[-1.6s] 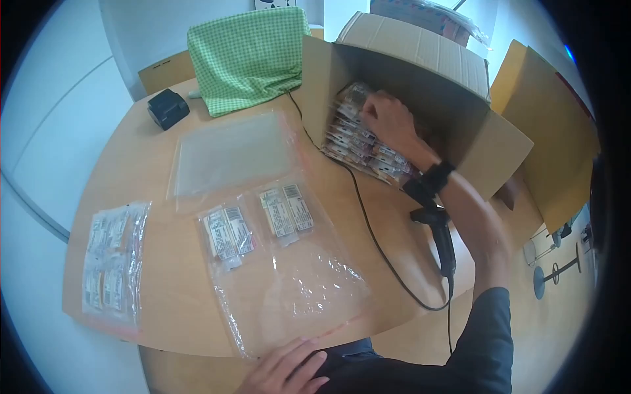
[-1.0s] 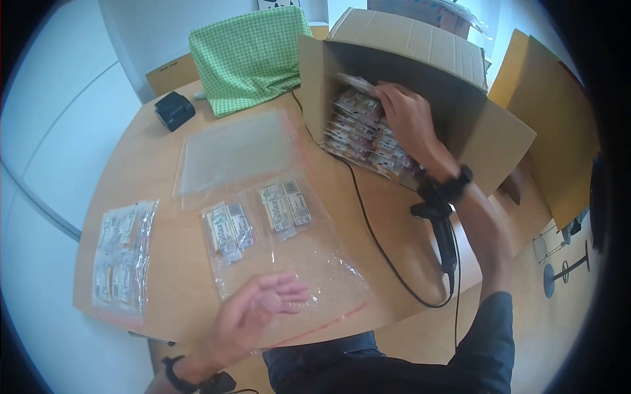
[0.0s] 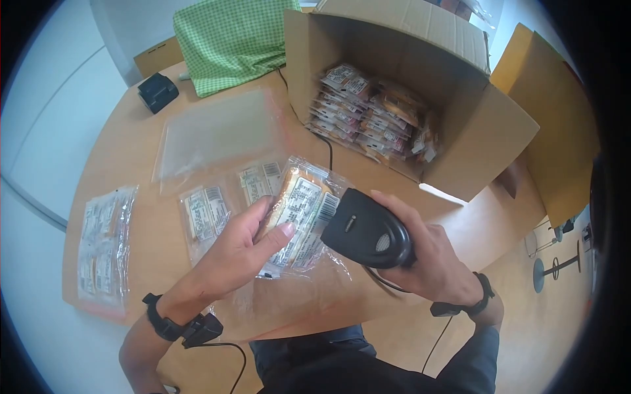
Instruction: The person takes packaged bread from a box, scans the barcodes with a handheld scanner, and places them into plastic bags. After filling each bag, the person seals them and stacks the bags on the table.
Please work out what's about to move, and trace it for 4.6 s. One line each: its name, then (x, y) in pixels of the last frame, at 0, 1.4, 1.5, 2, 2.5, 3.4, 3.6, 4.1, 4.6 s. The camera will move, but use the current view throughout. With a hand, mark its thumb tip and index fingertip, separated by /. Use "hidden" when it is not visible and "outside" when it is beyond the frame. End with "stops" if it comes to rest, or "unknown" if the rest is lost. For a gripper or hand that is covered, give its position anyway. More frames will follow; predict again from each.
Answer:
black handheld barcode scanner: (373, 232) (433, 212) stops
clear plastic bag with red seal strip: (271, 276) (254, 257) (252, 256) (244, 254) (248, 249) (260, 248) stops
packaged bread slice: (301, 217) (303, 365) (283, 358) (247, 282) (222, 278) (228, 287) stops
packaged bread slice: hidden hidden hidden hidden hidden (392, 100) (392, 100) (384, 99) (378, 72)
left hand: (293, 224)/(297, 206) (251, 317)/(253, 296) (251, 320)/(251, 299) (249, 320)/(253, 302) (253, 323)/(258, 305) (256, 318)/(238, 273) stops
right hand: (379, 269)/(377, 191) (349, 364)/(336, 362) (326, 358)/(309, 355) (299, 326)/(276, 302) (266, 326)/(251, 295) (370, 204)/(364, 183) (403, 93)/(416, 70) (389, 102)/(396, 94) (411, 84)/(413, 81)

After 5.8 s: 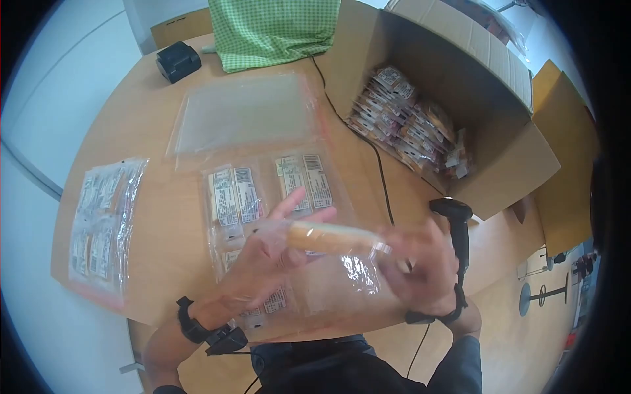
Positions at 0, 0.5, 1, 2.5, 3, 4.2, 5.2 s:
packaged bread slice: (330, 239) (302, 233) (316, 203) (306, 209) (303, 211) (295, 208) (309, 212)
left hand: (299, 239)/(308, 198) (301, 239)/(314, 223) (313, 246)/(314, 209) (287, 218)/(271, 179) (290, 229)/(292, 191) (269, 197)/(265, 174) (286, 218)/(288, 197)
right hand: (382, 244)/(390, 226) (335, 277)/(334, 256) (350, 238)/(357, 183) (354, 223)/(363, 180) (341, 232)/(350, 187) (353, 216)/(348, 185) (346, 207)/(340, 206)

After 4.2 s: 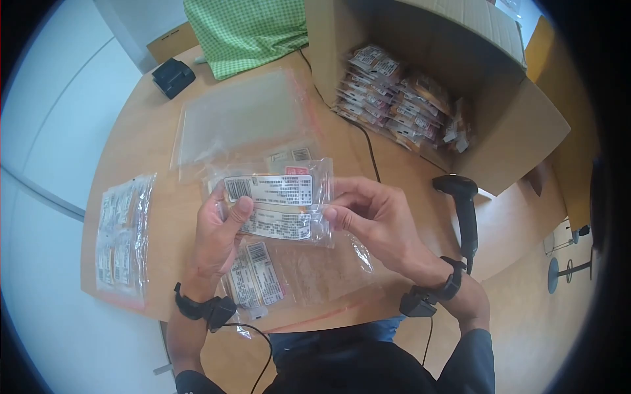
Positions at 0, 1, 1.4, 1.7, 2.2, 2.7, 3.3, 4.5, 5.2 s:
black handheld barcode scanner: (463, 205) (463, 205) (463, 205) (463, 202) (390, 245) (458, 209) (467, 203) stops
clear plastic bag with red seal strip: (286, 251) (286, 251) (286, 251) (286, 251) (286, 251) (286, 251) (286, 251) (286, 251) (274, 257)
packaged bread slice: (254, 276) (254, 276) (254, 276) (254, 276) (254, 276) (254, 276) (254, 276) (254, 276) (245, 292)
packaged bread slice: (276, 205) (294, 206) (281, 167) (278, 206) (321, 223) (290, 205) (407, 294) (325, 252) (320, 279)
left hand: (247, 197)/(248, 176) (260, 216)/(269, 195) (259, 176)/(265, 156) (261, 195)/(267, 179) (330, 202)/(320, 195) (251, 195)/(265, 191) (311, 316)/(309, 289) (294, 341)/(286, 280) (237, 324)/(225, 328)
right hand: (329, 207)/(325, 176) (324, 199)/(322, 198) (394, 222)/(408, 183) (459, 202)/(462, 186) (396, 271)/(398, 206) (451, 219)/(458, 182) (412, 328)/(417, 324) (342, 331)/(342, 314) (358, 318)/(364, 313)

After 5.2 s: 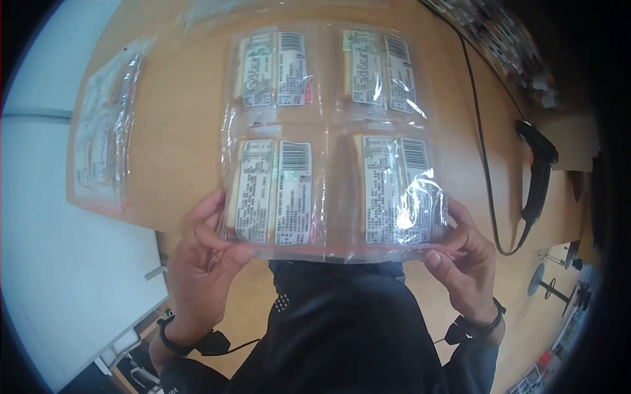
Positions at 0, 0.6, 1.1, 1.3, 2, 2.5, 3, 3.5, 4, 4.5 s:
clear plastic bag with red seal strip: (328, 136) (327, 130) (293, 174) (268, 181) (99, 124) stops
clear plastic bag with red seal strip: hidden hidden hidden hidden hidden outside outside outside (342, 123) (355, 74)
packaged bread slice: (272, 192) (256, 179) (212, 191) (194, 198) (69, 161) (69, 160) hidden hidden hidden hidden
packaged bread slice: (394, 189) (383, 198) (335, 242) (308, 248) (109, 143) (101, 148) hidden hidden hidden hidden
packaged bread slice: hidden hidden hidden hidden hidden hidden outside outside outside (446, 81)
left hand: (247, 243)/(226, 249) (272, 227)/(291, 209) (220, 236)/(244, 225) (201, 242)/(224, 227) (73, 176)/(85, 177) (61, 215)/(64, 210) (169, 117)/(157, 55) unknown
right hand: (427, 260)/(433, 254) (413, 261)/(399, 248) (412, 106)/(415, 89) (396, 108)/(408, 100) (123, 48)/(130, 40) outside outside outside outside (494, 228)/(531, 185)

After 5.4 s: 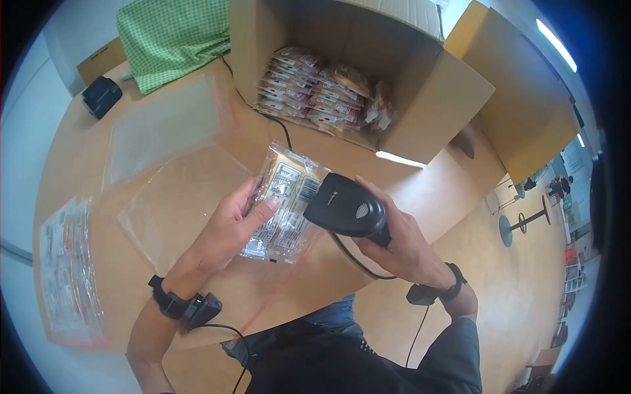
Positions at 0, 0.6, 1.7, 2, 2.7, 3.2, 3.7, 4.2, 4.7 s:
black handheld barcode scanner: (352, 210) (398, 182) (398, 182) (398, 182) (398, 182) (398, 182) (398, 182) (398, 182) (387, 178)
clear plastic bag with red seal strip: (202, 227) (202, 227) (198, 257) (196, 256) (181, 251) (189, 229) stops
packaged bread slice: (286, 205) (277, 222) (240, 296) (202, 255) (158, 220) (156, 215) stops
packaged bread slice: (347, 79) (347, 79) (347, 79) (347, 79) (347, 79) (347, 79) (346, 76) (276, 172) (271, 165)
left hand: (278, 197)/(285, 178) (262, 210)/(277, 200) (215, 298)/(213, 293) (212, 302)/(205, 297) (286, 346)/(275, 307) (281, 342)/(273, 309) (286, 363)/(279, 319) (252, 195)/(271, 175) (247, 187)/(260, 166)
right hand: (356, 240)/(361, 177) (334, 265)/(340, 202) (284, 320)/(264, 310) (266, 315)/(245, 295) (207, 272)/(183, 239) (291, 316)/(283, 307) (363, 87)/(365, 81) (372, 238)/(379, 221) (380, 198)/(391, 147)

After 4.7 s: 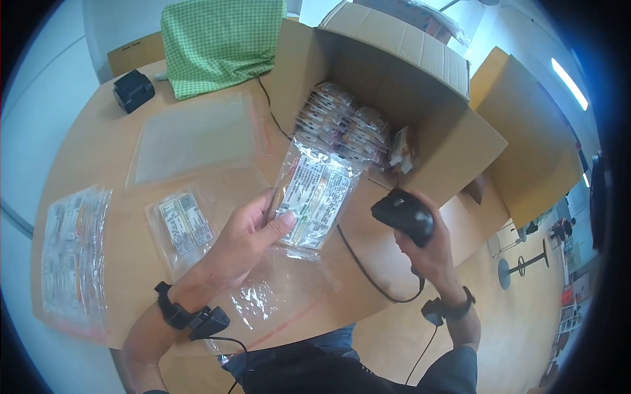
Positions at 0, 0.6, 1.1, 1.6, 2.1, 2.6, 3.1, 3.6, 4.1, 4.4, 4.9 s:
black handheld barcode scanner: (406, 219) (374, 246) (328, 272) (362, 234) (406, 220) stops
packaged bread slice: (314, 197) (317, 204) (322, 205) (309, 200) (303, 201) (341, 229) (353, 234) (350, 235) (354, 259) (348, 228) (332, 257)
left hand: (292, 213)/(302, 196) (298, 219)/(307, 200) (291, 204)/(314, 205) (280, 196)/(305, 201) (278, 197)/(296, 197) (313, 265)/(320, 244) (278, 312)/(278, 272) (288, 309)/(287, 270) (287, 311)/(288, 270) (290, 313)/(280, 271) (276, 318)/(272, 269)
right hand: (399, 236)/(413, 192) (366, 275)/(384, 206) (338, 295)/(335, 233) (362, 261)/(368, 200) (396, 223)/(413, 192) (353, 256)/(351, 216) (360, 251)/(358, 224) (356, 253)/(358, 226) (353, 270)/(355, 243) (368, 254)/(364, 229) (346, 278)/(352, 248)

